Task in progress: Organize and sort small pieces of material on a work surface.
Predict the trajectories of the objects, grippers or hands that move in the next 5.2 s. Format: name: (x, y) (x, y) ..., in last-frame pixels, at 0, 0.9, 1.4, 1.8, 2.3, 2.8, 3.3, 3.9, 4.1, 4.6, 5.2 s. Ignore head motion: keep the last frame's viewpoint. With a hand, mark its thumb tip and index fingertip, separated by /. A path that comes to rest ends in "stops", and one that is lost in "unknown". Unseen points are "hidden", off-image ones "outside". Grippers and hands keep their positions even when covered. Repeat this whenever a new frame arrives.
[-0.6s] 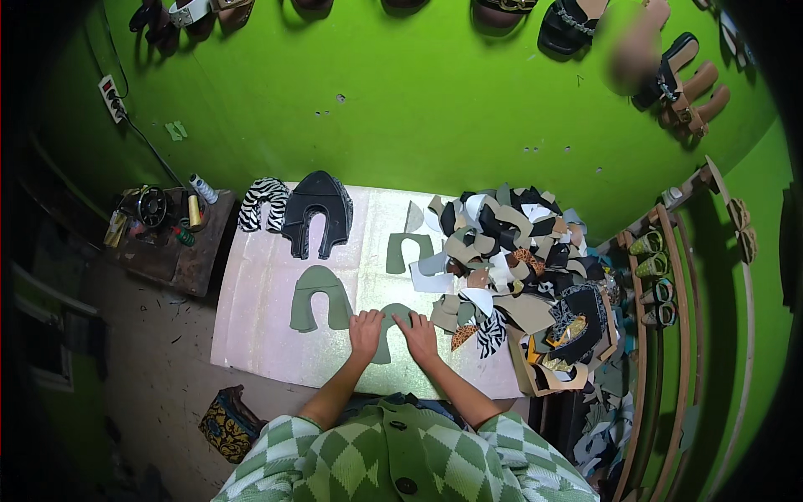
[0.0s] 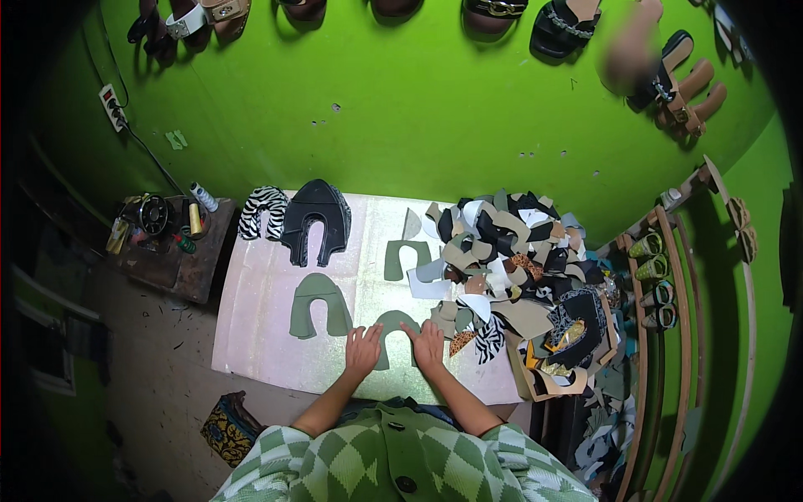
rounded green arch cutout: (397, 320) (397, 319) (391, 318) (338, 301) (322, 288) stops
squared green U-shaped cutout: (406, 243) (406, 243) (406, 243) (406, 243) (406, 243) (406, 243) (406, 243) (407, 241) (408, 246) (402, 243) (398, 331)
left hand: (379, 343)/(381, 324) (379, 326)/(369, 317) (375, 327)/(371, 325) (321, 305)/(318, 305) (309, 296)/(305, 295) (305, 298)/(301, 287) (322, 324)/(317, 297) (357, 275)/(352, 261) (385, 263)/(372, 248) (383, 253)/(378, 250) (374, 344)/(369, 332)
right hand: (418, 334)/(404, 323) (418, 321)/(423, 316) (409, 321)/(414, 320) (357, 304)/(362, 304) (341, 291)/(348, 291) (339, 297)/(339, 286) (329, 314)/(329, 292) (405, 280)/(405, 264) (421, 265)/(430, 249) (426, 253)/(427, 249) (421, 340)/(426, 333)

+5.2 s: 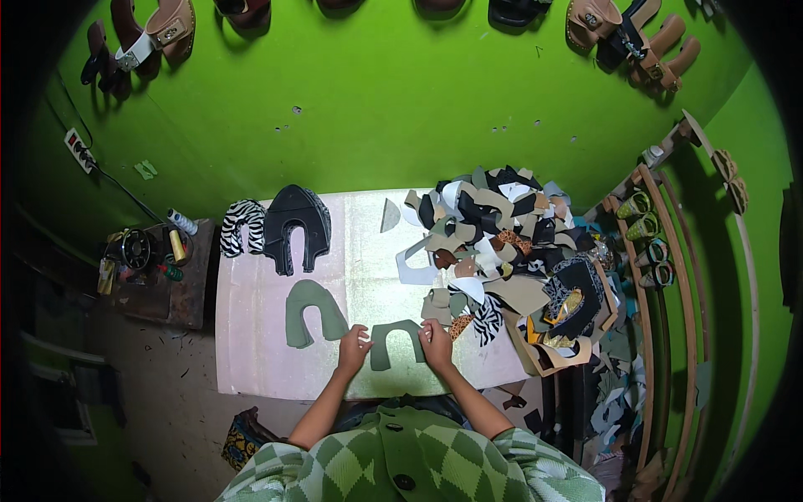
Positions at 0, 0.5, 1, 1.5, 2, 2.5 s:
bunch of olive and tan scraps: (443, 304) (443, 306) (451, 241) (452, 236) hidden hidden
pale gray cutout: (414, 269) (414, 269) (414, 269) (414, 269) (386, 251) (377, 250)
bunch of brown, black and beige scraps: (452, 262) (452, 262) (452, 262) (450, 264) (422, 265) (451, 200)
left hand: (373, 343)/(367, 332) (385, 353)/(388, 331) (380, 340)/(379, 323) (399, 291)/(396, 276) (372, 259)/(369, 250) (379, 272)/(373, 260)
right hand: (420, 332)/(423, 324) (444, 323)/(442, 308) (464, 265)/(470, 256) (462, 282)/(455, 272) (441, 285)/(433, 273) (465, 235)/(457, 214)

